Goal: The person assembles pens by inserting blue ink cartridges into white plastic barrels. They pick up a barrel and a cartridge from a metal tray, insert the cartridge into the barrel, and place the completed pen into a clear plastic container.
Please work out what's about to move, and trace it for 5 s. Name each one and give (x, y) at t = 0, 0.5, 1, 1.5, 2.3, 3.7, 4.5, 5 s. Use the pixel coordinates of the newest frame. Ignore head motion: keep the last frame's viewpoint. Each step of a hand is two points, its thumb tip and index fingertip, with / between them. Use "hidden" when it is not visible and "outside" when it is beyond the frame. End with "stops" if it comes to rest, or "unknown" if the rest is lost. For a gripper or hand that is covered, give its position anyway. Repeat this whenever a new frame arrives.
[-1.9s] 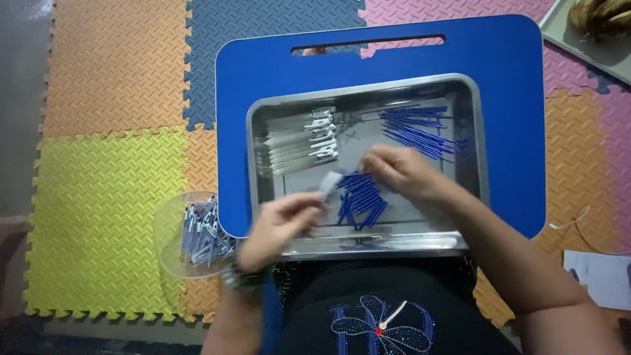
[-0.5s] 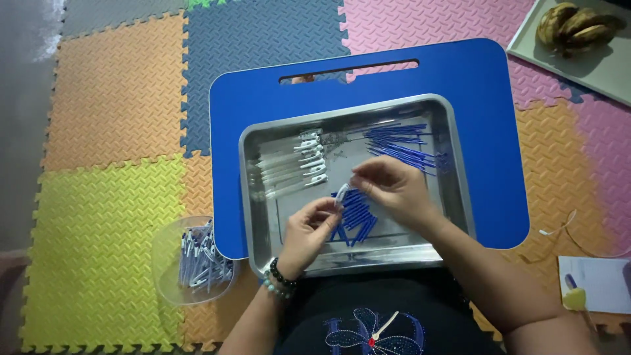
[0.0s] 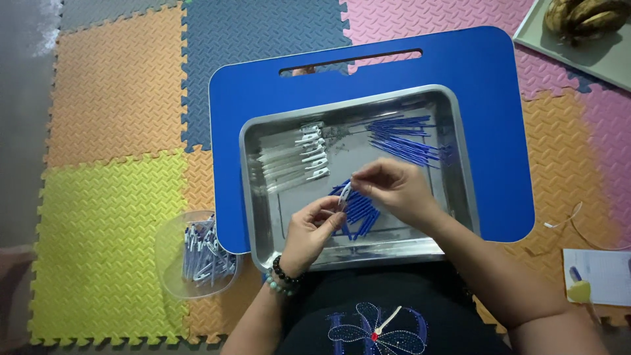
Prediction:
clear pen barrel with white clip: (342, 199) (328, 196) (332, 197) (335, 201) (332, 201) (339, 209) stops
thin blue ink cartridge: hidden hidden (406, 150) (383, 166) (385, 168) hidden hidden hidden
left hand: (346, 214)/(344, 199) (333, 210)/(329, 197) (334, 213)/(332, 199) (336, 214)/(334, 201) (334, 214)/(331, 201) (341, 221)/(340, 208) (338, 222)/(335, 209) (336, 224)/(333, 212)
right hand: (355, 186)/(355, 176) (415, 154)/(412, 145) (414, 152)/(415, 149) (375, 178)/(368, 176) (380, 190)/(387, 187) (362, 192)/(362, 179) (356, 188)/(353, 188) (351, 192)/(348, 192)

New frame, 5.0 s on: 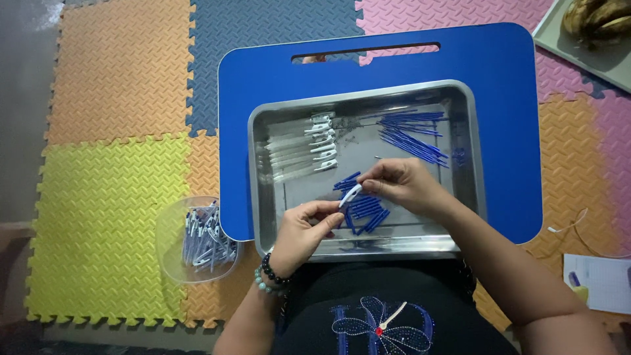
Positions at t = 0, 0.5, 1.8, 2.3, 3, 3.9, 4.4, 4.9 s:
clear pen barrel with white clip: (346, 199) (182, 228) hidden hidden hidden hidden hidden hidden
clear pen barrel with white clip: (310, 171) (310, 171) (329, 178) (337, 183) (335, 185) (330, 187) (331, 187) (344, 197)
short blue pen plunger: hidden (386, 193) (386, 193) (386, 193) (386, 193) (383, 193) (372, 160) (357, 163)
left hand: (345, 216)/(342, 204) (176, 238)/(165, 231) (324, 191)/(326, 182) (332, 197)/(335, 188) (331, 201)/(332, 193) (330, 203)/(332, 191) (331, 198)/(338, 191) (343, 210)/(348, 202)
right hand: (363, 185)/(359, 185) (356, 142)/(360, 138) (359, 164)/(358, 160) (363, 169)/(360, 167) (382, 173)/(378, 168) (383, 190)/(386, 183) (382, 172)/(379, 160) (362, 171)/(359, 164)

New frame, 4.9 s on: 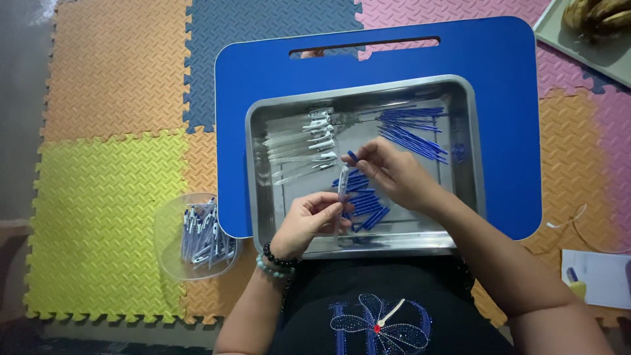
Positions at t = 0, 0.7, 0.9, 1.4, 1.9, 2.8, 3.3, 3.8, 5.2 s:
clear pen barrel with white clip: (341, 192) (343, 192) (342, 186) (334, 182) (341, 187) (338, 186) (339, 188) (336, 189) (189, 207)
short blue pen plunger: (354, 158) (352, 158) (358, 153) (357, 164) (372, 155) (361, 172) (361, 176) (359, 178) (204, 192)
left hand: (340, 205)/(345, 198) (340, 204)/(349, 198) (339, 201)/(342, 191) (332, 197)/(332, 185) (334, 200)/(336, 190) (329, 198)/(332, 191) (329, 199)/(333, 192) (325, 200)/(330, 195) (182, 224)/(183, 216)
right hand: (359, 166)/(356, 159) (359, 164)/(355, 160) (367, 160)/(366, 154) (377, 165)/(371, 159) (373, 164)/(367, 138) (369, 169)/(364, 169) (365, 178)/(360, 179) (361, 178)/(360, 179) (339, 170)/(349, 168)

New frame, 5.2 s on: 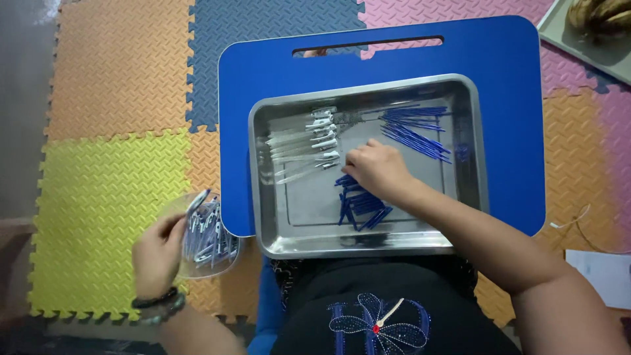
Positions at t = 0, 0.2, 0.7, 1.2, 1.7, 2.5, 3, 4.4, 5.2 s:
clear pen barrel with white clip: (309, 172) (309, 172) (317, 167) (343, 176) (333, 180) (339, 180) (345, 187) stops
thin blue ink cartridge: hidden hidden hidden hidden (418, 142) (378, 163) (383, 160) hidden hidden
short blue pen plunger: hidden hidden hidden hidden hidden hidden hidden (382, 160) (368, 170)
left hand: (186, 223)/(188, 216) (191, 202)/(184, 194) (300, 173)/(311, 157) (334, 190)/(339, 180) (328, 193)/(333, 184) (330, 195)/(334, 185) (334, 199)/(339, 191) stops
right hand: (342, 170)/(352, 168) (348, 172)/(355, 167) (367, 157)/(363, 148) (363, 161)/(366, 149) (423, 146)/(422, 137) (394, 167)/(389, 164) (392, 166)/(379, 162) (376, 148)/(370, 145) (375, 175)/(364, 164)

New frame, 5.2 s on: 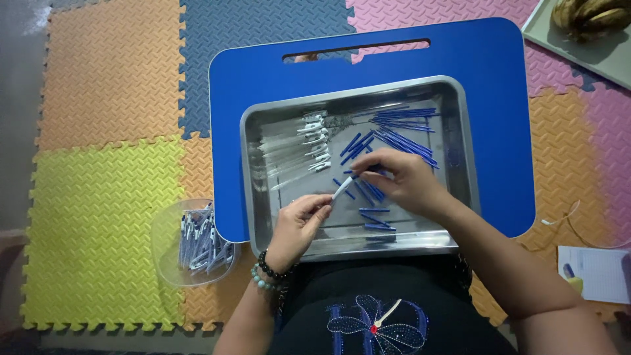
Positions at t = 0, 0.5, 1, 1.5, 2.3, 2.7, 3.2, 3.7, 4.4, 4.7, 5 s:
clear pen barrel with white clip: (339, 191) (338, 190) (340, 189) (340, 194) (339, 197) (216, 188) hidden hidden hidden hidden hidden
clear pen barrel with white clip: hidden hidden hidden hidden (302, 174) (302, 174) (302, 174) (316, 172) (332, 181) (328, 184) (324, 179)
left hand: (330, 205)/(334, 195) (331, 206)/(333, 197) (330, 206)/(334, 196) (331, 213)/(335, 202) (328, 214)/(333, 205) (213, 205)/(216, 195) (236, 191)/(238, 184) (306, 192)/(308, 180) (322, 202)/(324, 187) stops
right hand: (366, 177)/(355, 167) (364, 161)/(364, 148) (362, 165)/(359, 164) (361, 170)/(357, 173) (358, 178)/(357, 182) (370, 131)/(366, 127) (334, 150)/(335, 151) (345, 156)/(345, 149) (344, 169)/(345, 162) (363, 160)/(358, 158) (415, 150)/(419, 147)

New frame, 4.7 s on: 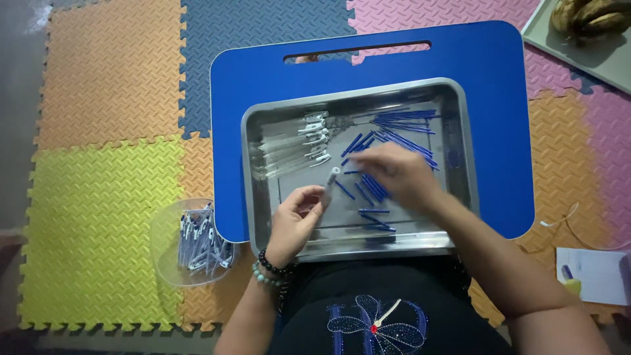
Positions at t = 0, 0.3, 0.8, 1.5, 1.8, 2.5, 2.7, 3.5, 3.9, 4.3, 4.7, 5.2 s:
clear pen barrel with white clip: (330, 184) (326, 180) (325, 184) (317, 184) (304, 183) (320, 187) (321, 187) (328, 189) (329, 189) (329, 191) (330, 193) (188, 190)
thin blue ink cartridge: hidden (407, 148) (367, 163) hidden hidden hidden hidden hidden hidden hidden hidden hidden
short blue pen plunger: (344, 189) (344, 189) (344, 189) (344, 189) (344, 190) (347, 172) (350, 172) (350, 174) (350, 177) (350, 178) (350, 180) hidden
left hand: (325, 204)/(324, 189) (325, 200)/(321, 189) (322, 202)/(321, 191) (319, 201)/(316, 190) (311, 197)/(303, 188) (316, 201)/(314, 192) (317, 201)/(316, 194) (316, 202)/(318, 197) (317, 202)/(321, 198) (317, 205)/(320, 200) (320, 207)/(323, 200) (181, 211)/(180, 205)
right hand: (365, 160)/(360, 158) (416, 151)/(420, 148) (387, 164)/(383, 158) (350, 158)/(342, 139) (354, 201)/(357, 189) (364, 170)/(361, 166) (364, 168)/(360, 163) (356, 172)/(357, 171) (353, 179)/(353, 178) (353, 181)/(355, 180) (351, 181)/(353, 180) (377, 116)/(372, 111)

